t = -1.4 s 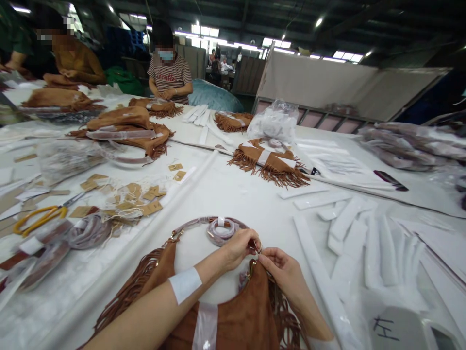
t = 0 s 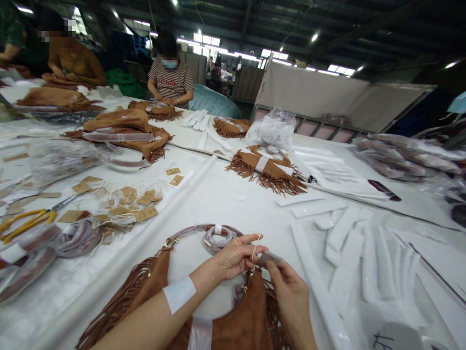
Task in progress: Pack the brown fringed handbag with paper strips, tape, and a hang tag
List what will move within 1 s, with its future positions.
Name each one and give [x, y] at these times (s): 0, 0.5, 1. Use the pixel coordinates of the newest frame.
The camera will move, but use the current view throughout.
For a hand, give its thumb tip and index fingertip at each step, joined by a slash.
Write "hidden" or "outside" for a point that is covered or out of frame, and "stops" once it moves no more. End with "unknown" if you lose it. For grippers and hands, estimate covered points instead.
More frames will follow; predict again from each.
hang tag with string: [270, 260] [264, 256] [255, 259]
left hand: [261, 256]/[263, 238] [261, 257]/[265, 236] [252, 249]/[256, 220]
right hand: [268, 262]/[265, 260] [260, 254]/[254, 255] [257, 243]/[256, 248]

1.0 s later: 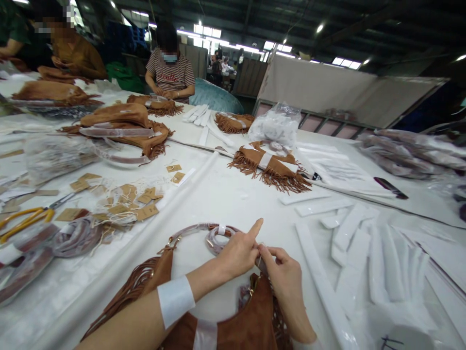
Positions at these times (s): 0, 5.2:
brown fringed handbag: [218, 331] [312, 101]
brown fringed handbag: [116, 115] [116, 161]
right hand: [262, 244]/[261, 248] [237, 222]/[239, 214]

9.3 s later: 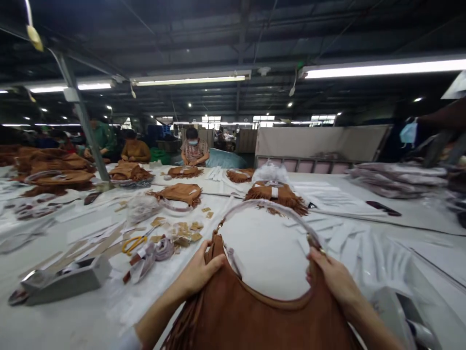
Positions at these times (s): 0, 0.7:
brown fringed handbag: [262, 321] [244, 293]
right hand: [308, 246]/[306, 258] [268, 240]/[269, 251]

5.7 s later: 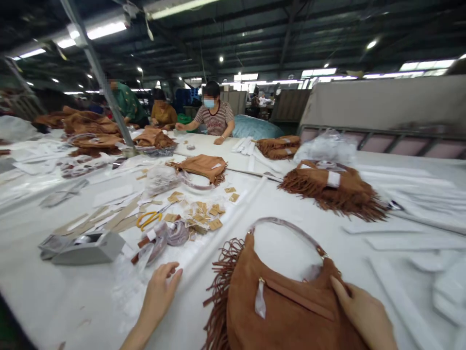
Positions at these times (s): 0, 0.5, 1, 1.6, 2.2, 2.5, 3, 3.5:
brown fringed handbag: [291, 311] [288, 343] outside [276, 320] [275, 335] [275, 333] outside [278, 343]
right hand: [334, 279]/[338, 292] outside unknown

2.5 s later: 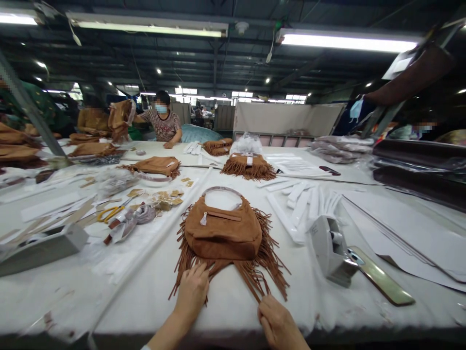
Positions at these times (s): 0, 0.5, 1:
left hand: [203, 276]/[211, 269] [197, 297]/[204, 297] [213, 268]/[213, 260]
right hand: [265, 310]/[262, 322] [253, 278]/[241, 271] [235, 272]/[225, 270]

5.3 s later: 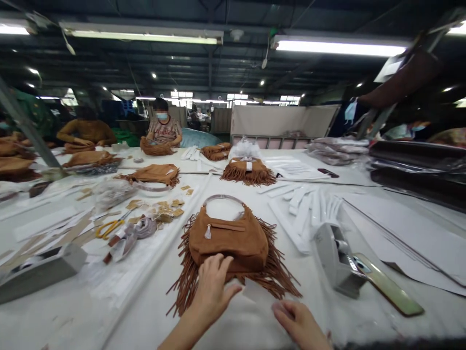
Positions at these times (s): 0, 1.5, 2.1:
translucent white paper strip: [258, 295] [245, 277] [233, 281]
left hand: [236, 285]/[233, 263] [206, 278]/[214, 275] [215, 263]/[218, 264]
right hand: [272, 308]/[278, 322] [261, 295]/[256, 301] [248, 291]/[240, 295]

